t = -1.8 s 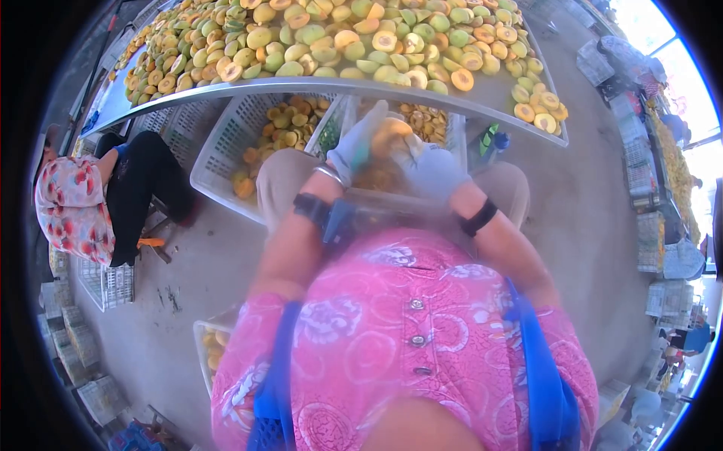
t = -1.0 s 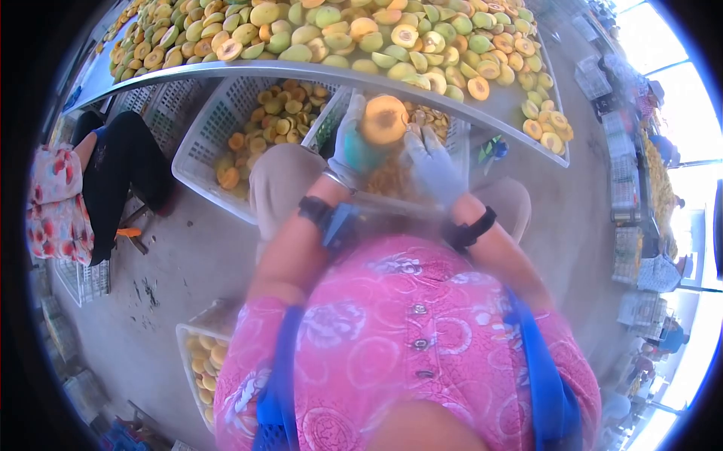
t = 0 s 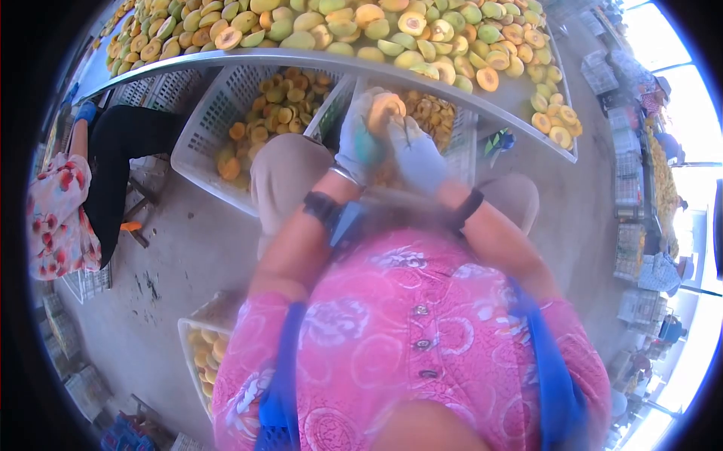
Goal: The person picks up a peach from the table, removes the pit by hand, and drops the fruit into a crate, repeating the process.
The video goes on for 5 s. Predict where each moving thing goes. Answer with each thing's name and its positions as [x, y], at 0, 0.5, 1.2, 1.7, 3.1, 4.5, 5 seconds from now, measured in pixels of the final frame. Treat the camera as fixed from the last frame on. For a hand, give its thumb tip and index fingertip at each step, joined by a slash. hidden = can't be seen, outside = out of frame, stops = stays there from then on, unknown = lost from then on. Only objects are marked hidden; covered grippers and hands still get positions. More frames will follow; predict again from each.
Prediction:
metal pitting knife: [404, 129] [395, 134] [403, 154] [402, 156] [420, 171] [412, 174] [411, 168]
orange peach half: [385, 112] [382, 116] [396, 132] [395, 136] [415, 149] [412, 149] [404, 146]
left hand: [381, 101]/[391, 97] [369, 97]/[386, 98] [391, 105]/[404, 117] [392, 109]/[406, 122] [422, 141]/[424, 139] [423, 148]/[422, 138] [389, 113]/[413, 127]
right hand: [394, 126]/[396, 129] [386, 137]/[374, 142] [400, 152]/[392, 165] [404, 151]/[394, 165] [420, 169]/[416, 187] [411, 162]/[406, 179] [413, 159]/[411, 176]

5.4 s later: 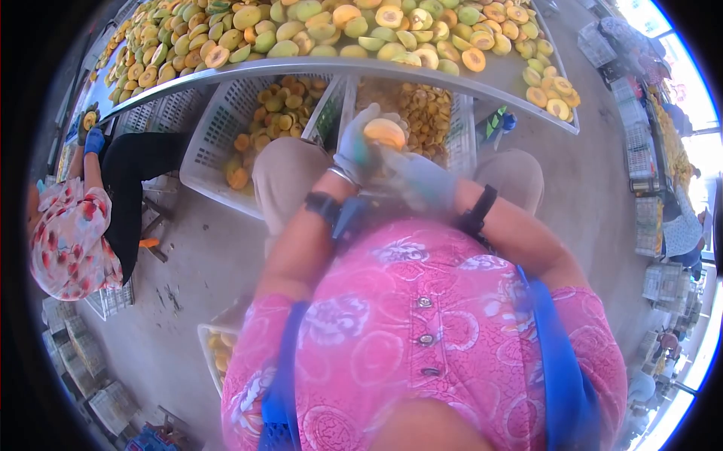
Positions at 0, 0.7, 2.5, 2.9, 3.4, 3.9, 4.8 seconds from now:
metal pitting knife: [389, 154] [407, 168] [435, 89] [447, 91] [446, 104] [428, 114] [422, 99]
orange peach half: [384, 134] [348, 116] hidden hidden hidden hidden hidden
yellow-green peach half: hidden hidden [400, 59] [429, 79] [450, 87] [454, 99] hidden
left hand: [372, 105]/[395, 117] [328, 94]/[357, 94] [414, 53]/[403, 47] [419, 59]/[434, 58] [447, 58]/[461, 75] [462, 71]/[461, 109] [342, 30]/[353, 7]
right hand: [387, 150]/[389, 173] [413, 186]/[407, 175] [437, 98]/[425, 91] [443, 94]/[432, 91] [445, 103]/[429, 103] [430, 124]/[420, 138] [429, 101]/[419, 117]

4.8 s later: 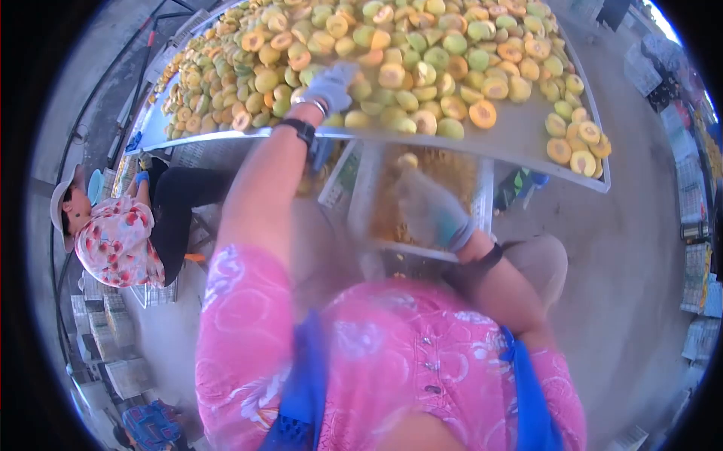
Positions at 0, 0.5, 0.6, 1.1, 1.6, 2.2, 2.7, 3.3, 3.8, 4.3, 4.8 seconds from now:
metal pitting knife: [408, 171] [458, 158] [442, 166] [427, 170] [432, 189] [399, 206] [497, 116] hidden hidden hidden hidden
orange peach half: hidden [326, 69] [327, 91] [407, 156] [420, 169] [370, 173] hidden hidden hidden hidden hidden
yellow-orange peach half: hidden hidden hidden hidden hidden hidden hidden hidden [348, 137] [326, 162] [348, 151]
left hand: [348, 93]/[357, 68] [333, 80]/[328, 60] [324, 86]/[330, 75] [392, 139]/[415, 136] [401, 138]/[434, 154] [343, 138]/[375, 158] [325, 126]/[316, 110] [343, 102]/[336, 90] [343, 140]/[351, 121] [306, 161]/[329, 151] [326, 146]/[345, 128]
right hand: [414, 174]/[405, 191] [469, 152]/[449, 166] [451, 155]/[433, 171] [418, 177]/[409, 172] [419, 191]/[419, 184] [411, 214]/[401, 225] [486, 139]/[495, 117] [492, 125]/[497, 110] [443, 181]/[457, 149] [521, 185]/[525, 157] [574, 157]/[582, 148]

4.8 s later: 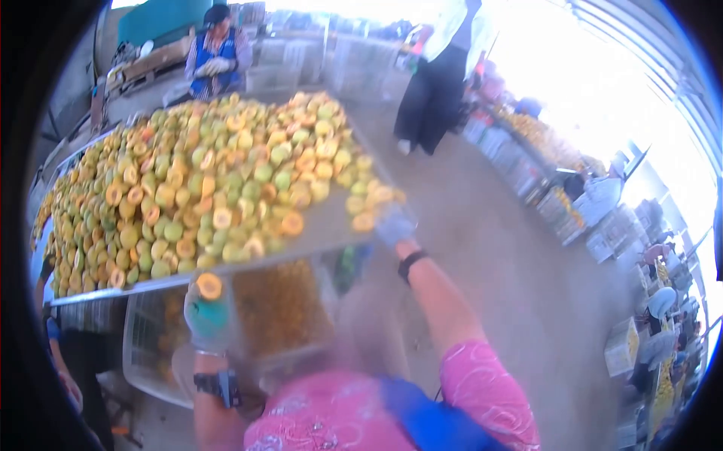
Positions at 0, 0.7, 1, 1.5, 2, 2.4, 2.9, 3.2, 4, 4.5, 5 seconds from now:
metal pitting knife: hidden [386, 211] [325, 250] [370, 225] [379, 213] [341, 210] [289, 266] [295, 268] [294, 285] [296, 287] [299, 291]
yellow-orange peach half: [209, 286] [232, 266] [256, 276] [257, 253] [188, 249] [250, 250] [239, 245] [272, 275] [277, 280] [282, 274] [287, 277]
left hand: [193, 286]/[202, 269] [210, 263]/[224, 249] [242, 279]/[255, 264] [263, 263]/[261, 251] [200, 259]/[195, 250] [249, 262]/[247, 246] [234, 245]/[237, 239] [260, 267]/[269, 262] [266, 270]/[276, 264] [263, 252]/[286, 258] [266, 255]/[290, 264]
right hand: [377, 219]/[382, 209] [374, 217]/[383, 202] [315, 263]/[314, 241] [354, 243]/[359, 220] [371, 227]/[372, 210] [330, 220]/[330, 204] [281, 279]/[277, 270] [286, 278]/[283, 270] [287, 292]/[288, 285] [288, 292]/[284, 288] [293, 296]/[286, 290]

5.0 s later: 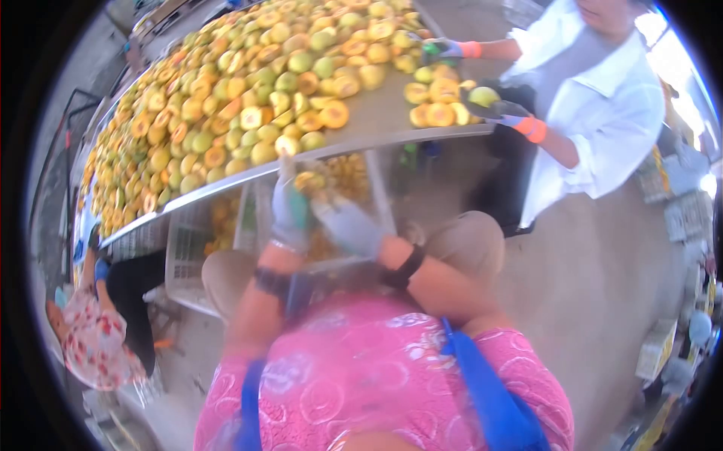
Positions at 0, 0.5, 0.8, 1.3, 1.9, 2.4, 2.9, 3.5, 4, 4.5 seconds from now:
metal pitting knife: [325, 200] [334, 199] [331, 201] hidden hidden [330, 212] [320, 216] [298, 229] [302, 207] [306, 196]
yellow-orange peach half: [310, 183] [317, 179] [313, 184] [325, 186] [319, 197] [319, 194] [314, 201] [292, 211] hidden hidden
yellow peach half: [263, 152] [263, 152] [263, 152] [263, 152] [263, 152] [263, 152] [263, 152] [263, 152] [263, 152] [291, 143]
left hand: [283, 157]/[314, 167] [291, 158]/[318, 165] [293, 154]/[322, 173] [306, 160]/[329, 174] [305, 165]/[332, 188] [301, 161]/[329, 190] [300, 165]/[325, 197] [265, 176]/[294, 205] [173, 199]/[177, 196] [278, 149]/[259, 129]
right hand: [315, 206]/[311, 198] [318, 198]/[312, 194] [320, 199]/[306, 198] [330, 209]/[322, 217] [330, 209]/[327, 229] [325, 211]/[330, 234] [318, 217]/[324, 236] [301, 223]/[300, 249] [307, 208]/[302, 224] [311, 197]/[313, 221]

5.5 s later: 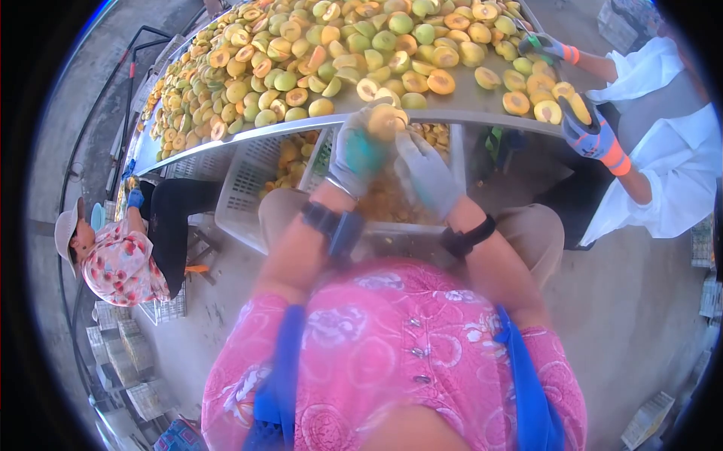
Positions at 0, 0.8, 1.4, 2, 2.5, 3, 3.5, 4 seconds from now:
metal pitting knife: [408, 133] [417, 145] [409, 157] [406, 170] [398, 158] [390, 172] [371, 181] [352, 192]
yellow peach half: [386, 122] [395, 128] [390, 141] [390, 162] [394, 140] [391, 156] [369, 163] [347, 174]
left hand: [390, 119]/[396, 109] [378, 112]/[396, 106] [370, 116]/[397, 118] [401, 125]/[409, 147] [369, 115]/[396, 120] [388, 116]/[406, 154] [356, 123]/[387, 163] [324, 136]/[364, 162]
right hand: [402, 136]/[393, 143] [407, 145]/[404, 142] [398, 161]/[405, 148] [395, 173]/[400, 170] [396, 159]/[381, 170] [388, 172]/[384, 192] [376, 177]/[371, 201] [358, 186]/[354, 211]

